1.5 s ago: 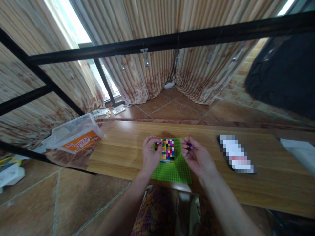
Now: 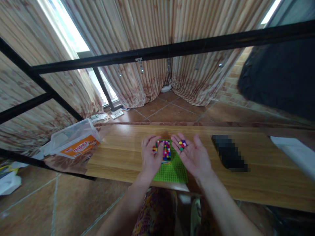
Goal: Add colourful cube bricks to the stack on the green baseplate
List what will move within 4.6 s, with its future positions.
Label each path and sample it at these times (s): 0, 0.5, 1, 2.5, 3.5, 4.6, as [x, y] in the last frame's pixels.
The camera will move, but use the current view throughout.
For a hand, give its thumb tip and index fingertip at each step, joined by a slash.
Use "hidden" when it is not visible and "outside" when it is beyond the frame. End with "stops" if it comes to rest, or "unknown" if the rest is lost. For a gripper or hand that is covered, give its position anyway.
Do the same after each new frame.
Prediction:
handful of small colourful cube bricks: [183, 144] [182, 144] [185, 145] [184, 146] [172, 160] [139, 160]
left hand: [162, 144]/[162, 139] [180, 152]/[183, 153] [159, 144]/[161, 144] [161, 146]/[162, 141] [165, 148]/[172, 146] [141, 152]/[142, 151]

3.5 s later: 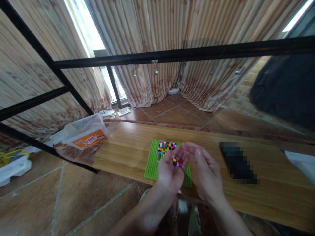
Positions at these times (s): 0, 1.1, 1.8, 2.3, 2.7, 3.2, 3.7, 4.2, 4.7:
handful of small colourful cube bricks: [177, 161] [144, 158] [146, 159] stops
left hand: [171, 149]/[178, 148] [147, 151]/[147, 149] [147, 157]/[150, 151] [147, 156]/[150, 151] [139, 150]/[149, 149] [138, 149]/[151, 149] [139, 149]/[150, 148] [140, 149]/[152, 149] [140, 149]/[153, 149]

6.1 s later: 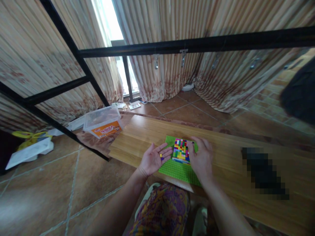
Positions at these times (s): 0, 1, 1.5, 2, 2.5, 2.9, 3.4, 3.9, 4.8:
right hand: [188, 143]/[189, 140] [184, 147]/[181, 146] [193, 146]/[189, 145] [193, 146]/[189, 144] [191, 142]/[193, 142] [190, 142]/[190, 142] [186, 149]/[182, 146] [161, 157]/[159, 157] [185, 147]/[184, 145]

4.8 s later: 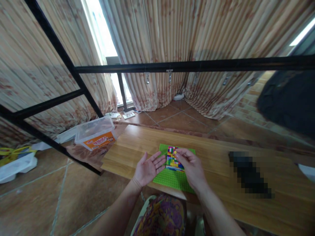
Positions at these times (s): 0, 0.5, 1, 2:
right hand: [176, 154]/[175, 152] [186, 154]/[183, 153] [184, 152]/[182, 153] [182, 148]/[180, 148]

